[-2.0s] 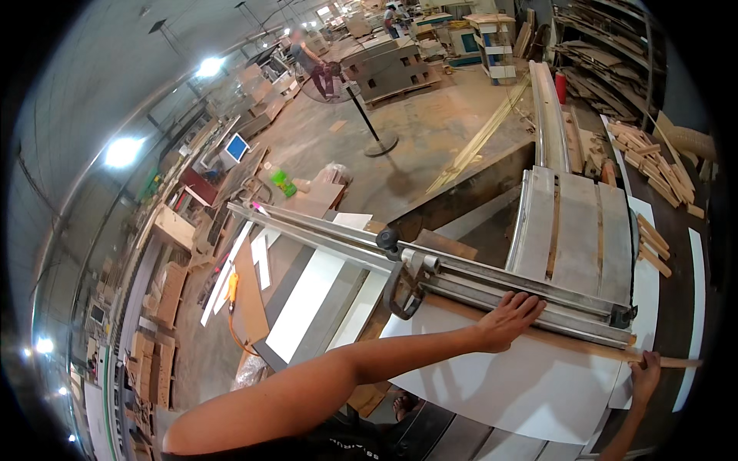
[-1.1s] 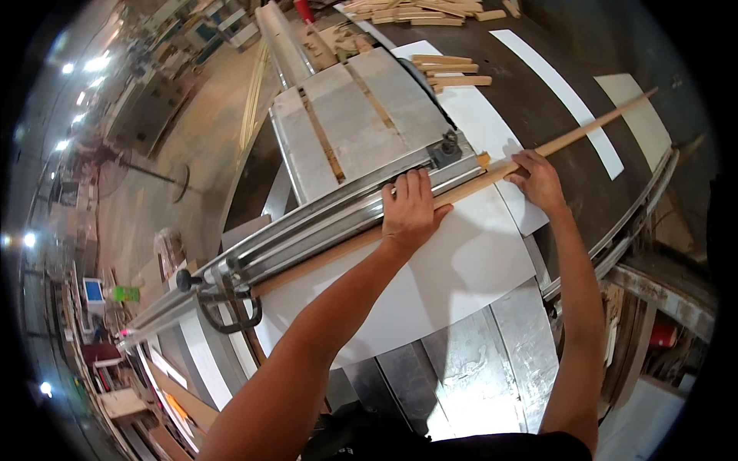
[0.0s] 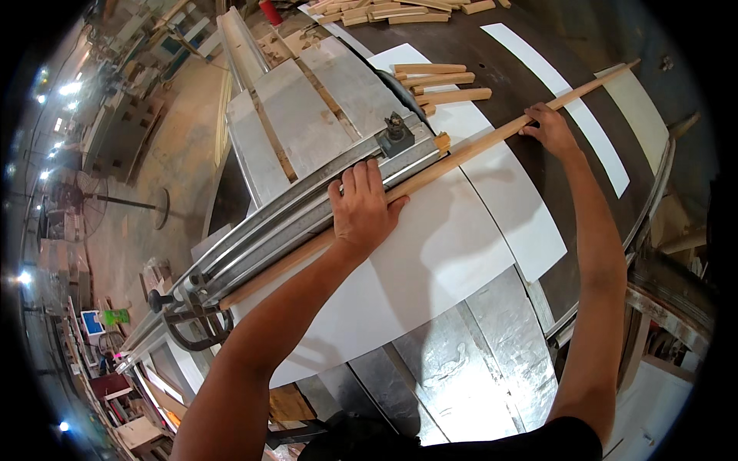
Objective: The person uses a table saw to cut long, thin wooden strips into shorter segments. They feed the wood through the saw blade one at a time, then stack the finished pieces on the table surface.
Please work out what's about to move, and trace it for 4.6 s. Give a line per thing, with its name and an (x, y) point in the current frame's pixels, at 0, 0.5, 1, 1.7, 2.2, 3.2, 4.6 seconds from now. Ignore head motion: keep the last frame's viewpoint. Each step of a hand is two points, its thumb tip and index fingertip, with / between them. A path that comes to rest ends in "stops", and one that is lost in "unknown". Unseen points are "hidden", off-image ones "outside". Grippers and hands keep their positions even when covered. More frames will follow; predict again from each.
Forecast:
long wooden strip: (444, 166) (440, 169) (439, 171) (437, 171) (546, 115) (538, 241) (407, 197)
cut wooden strip: hidden hidden hidden hidden (338, 232) (351, 230) (406, 353)
sliding saw table with metal fence: (306, 207) (306, 210) (303, 211) (303, 210) (300, 208) (294, 223) (273, 236)
left hand: (404, 201)/(373, 162) (405, 200)/(373, 162) (405, 201)/(372, 163) (403, 200)/(372, 164) (404, 199)/(372, 161) (411, 178)/(399, 154) (316, 261)/(282, 227)
right hand: (526, 129)/(528, 111) (528, 128)/(528, 109) (527, 129)/(527, 110) (526, 129)/(526, 110) (532, 136)/(534, 115) (517, 304)/(513, 268) (517, 166)/(523, 131)

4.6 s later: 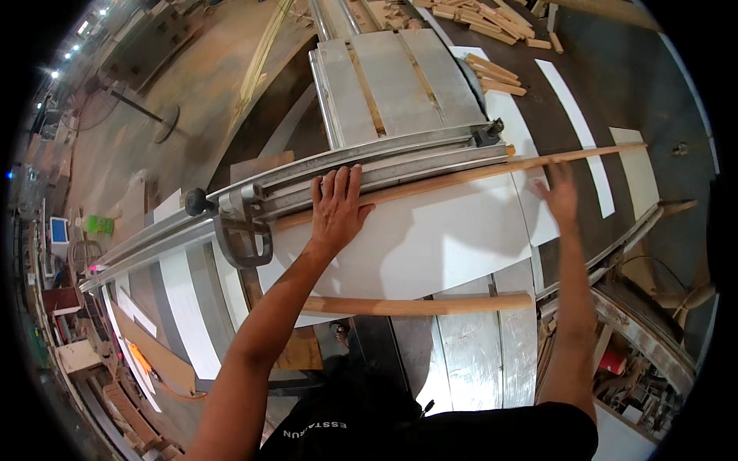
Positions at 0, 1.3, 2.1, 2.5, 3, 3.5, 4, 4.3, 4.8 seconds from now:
long wooden strip: (461, 177) (476, 168) (479, 166) (475, 167) (481, 166) (570, 152) (576, 181) (575, 196) (552, 211)
cut wooden strip: hidden hidden hidden hidden hidden (392, 188) (387, 190) (386, 190) (388, 203)
sliding saw table with metal fence: (340, 173) (397, 154) (415, 159) (410, 157) (412, 153) (402, 155) (380, 163) (362, 164) (334, 186)
left hand: (370, 208)/(358, 167) (461, 181)/(444, 143) (454, 181)/(440, 141) (454, 181)/(439, 143) (454, 181)/(438, 142) (452, 179)/(439, 140) (456, 179)/(442, 141) (457, 181)/(445, 141) (419, 249)/(405, 196)
right hand: (538, 183)/(551, 160) (540, 162)/(548, 151) (542, 158)/(546, 147) (542, 159)/(547, 148) (541, 159)/(546, 146) (547, 166)/(552, 150) (555, 219)/(559, 194) (549, 238)/(556, 212) (507, 247)/(524, 220)

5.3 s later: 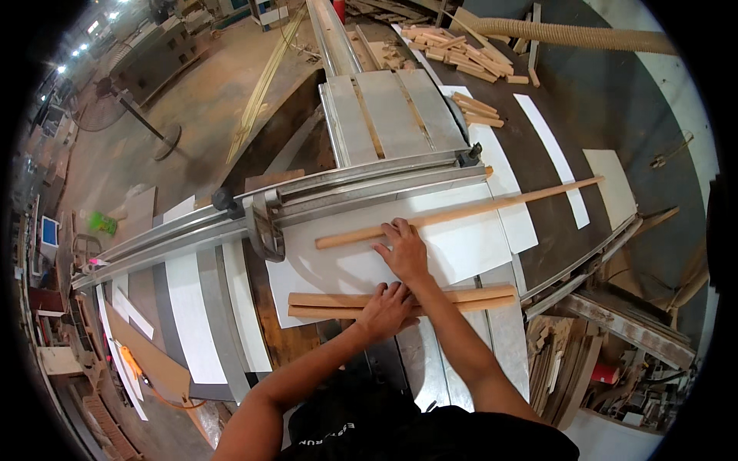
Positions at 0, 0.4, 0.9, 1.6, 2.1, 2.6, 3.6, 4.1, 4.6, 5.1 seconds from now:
long wooden strip: (461, 212) (448, 211) (434, 203) (435, 199) (445, 196) (448, 192) (449, 193) (538, 172) (553, 217) (552, 224)
sliding saw table with metal fence: (357, 190) (357, 190) (357, 190) (360, 181) (393, 174) (400, 176) (400, 171) (397, 172) (390, 181) (384, 180)
left hand: (414, 320)/(415, 292) (402, 224)/(395, 178) (387, 209)/(398, 177) (431, 203)/(413, 170) (427, 203)/(411, 169) (426, 202)/(411, 168) (425, 203)/(410, 169) (425, 201)/(410, 167) (427, 202)/(412, 169) (430, 201)/(417, 167)
right hand: (373, 246)/(384, 228) (527, 209)/(534, 186) (528, 184)/(533, 176) (519, 182)/(523, 175) (517, 184)/(524, 172) (516, 181)/(523, 171) (514, 183)/(522, 172) (515, 182)/(522, 170) (528, 222)/(538, 211) (514, 195)/(514, 187)

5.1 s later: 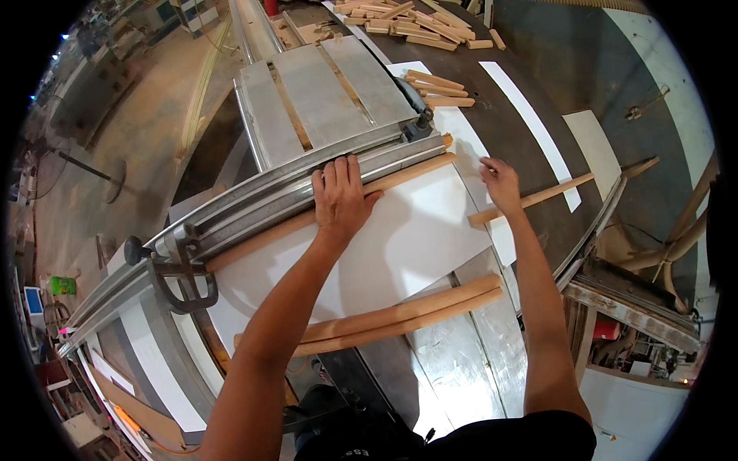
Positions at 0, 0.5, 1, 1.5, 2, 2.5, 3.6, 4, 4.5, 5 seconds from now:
cut wooden strip: (332, 210) (327, 211) (328, 211) (331, 215) (326, 202) (328, 197) (325, 191) (328, 193) (333, 206) (329, 214)
sliding saw table with metal fence: (300, 194) (298, 195) (296, 196) (302, 201) (293, 187) (291, 183) (287, 180) (292, 180) (301, 192) (295, 199)
left hand: (379, 195)/(354, 158) (376, 197)/(351, 161) (376, 197)/(352, 161) (378, 196)/(351, 160) (369, 194)/(345, 157) (371, 189)/(348, 153) (372, 182)/(349, 152) (378, 183)/(353, 151) (381, 193)/(360, 156) (366, 243)/(362, 209)
right hand: (482, 169)/(481, 159) (454, 160)/(453, 161) (456, 160)/(455, 162) (456, 206)/(461, 195) (401, 165)/(424, 162) (402, 159)/(412, 165) (400, 154)/(412, 159) (404, 158)/(417, 158) (509, 215)/(505, 197) (517, 215)/(511, 201)

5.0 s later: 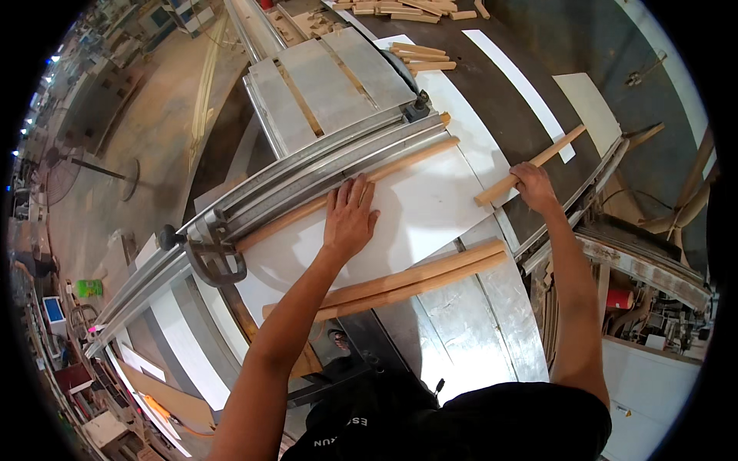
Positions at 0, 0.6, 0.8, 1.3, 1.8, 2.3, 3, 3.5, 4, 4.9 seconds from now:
long wooden strip: (532, 165) (429, 192) (393, 195) (398, 183) (373, 168) (372, 176) (371, 167) (368, 164) (369, 161) (344, 169)
cut wooden strip: (346, 190) (377, 265) stops
sliding saw table with metal fence: (314, 179) (295, 180) (295, 180) (295, 180) (295, 180) (295, 180) (301, 172) (303, 168) (303, 166) (297, 170)
left hand: (380, 214)/(375, 183) (334, 263)/(307, 252) (278, 249)/(268, 247) (277, 248)/(275, 253) (323, 204)/(298, 178) (354, 196)/(326, 157) (338, 189)/(312, 157) (337, 187)/(311, 156) (335, 186)/(310, 155) (331, 183)/(308, 157)
right hand: (521, 184)/(515, 172) (379, 220)/(371, 209) (333, 228)/(326, 218) (429, 158)/(443, 160) (409, 148)/(414, 147) (399, 152)/(406, 154) (405, 142)/(421, 143) (402, 142)/(425, 140) (402, 141)/(423, 139) (396, 137)/(396, 146)

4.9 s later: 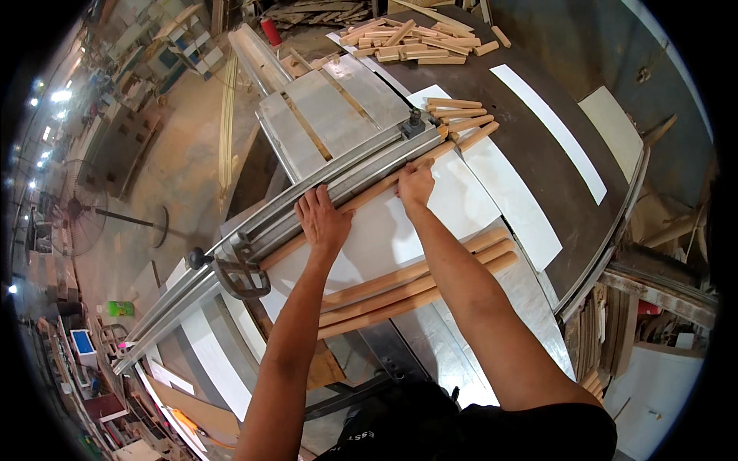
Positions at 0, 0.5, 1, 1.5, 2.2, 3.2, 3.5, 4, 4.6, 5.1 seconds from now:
long wooden strip: (363, 198) (365, 199) (364, 208) (378, 244) (486, 351) (496, 388) (495, 389) (497, 387) (496, 386) (492, 382)
cut wooden strip: (404, 305) (404, 305) (404, 305) (404, 305) (487, 387) (509, 434) stops
cut wooden strip: (400, 293) (400, 293) (400, 293) (400, 293) (484, 375) (507, 426) stops
cut wooden strip: (395, 279) (395, 279) (395, 279) (395, 279) (480, 355) (496, 387) (497, 389) (500, 395) stops
left hand: (349, 210)/(326, 186) (351, 211)/(328, 187) (363, 226)/(336, 194) (398, 290)/(383, 246) (488, 380)/(497, 351) (481, 404)/(491, 389) (483, 412)/(485, 397) (483, 409)/(487, 397) (481, 394)/(500, 383) (479, 397)/(492, 383)
right hand: (408, 164)/(410, 173) (412, 166)/(429, 165) (421, 179)/(439, 176) (500, 358)/(506, 350) (432, 423)/(441, 413) outside outside (417, 440)/(422, 441) (410, 441)/(432, 445) (403, 440)/(427, 441)

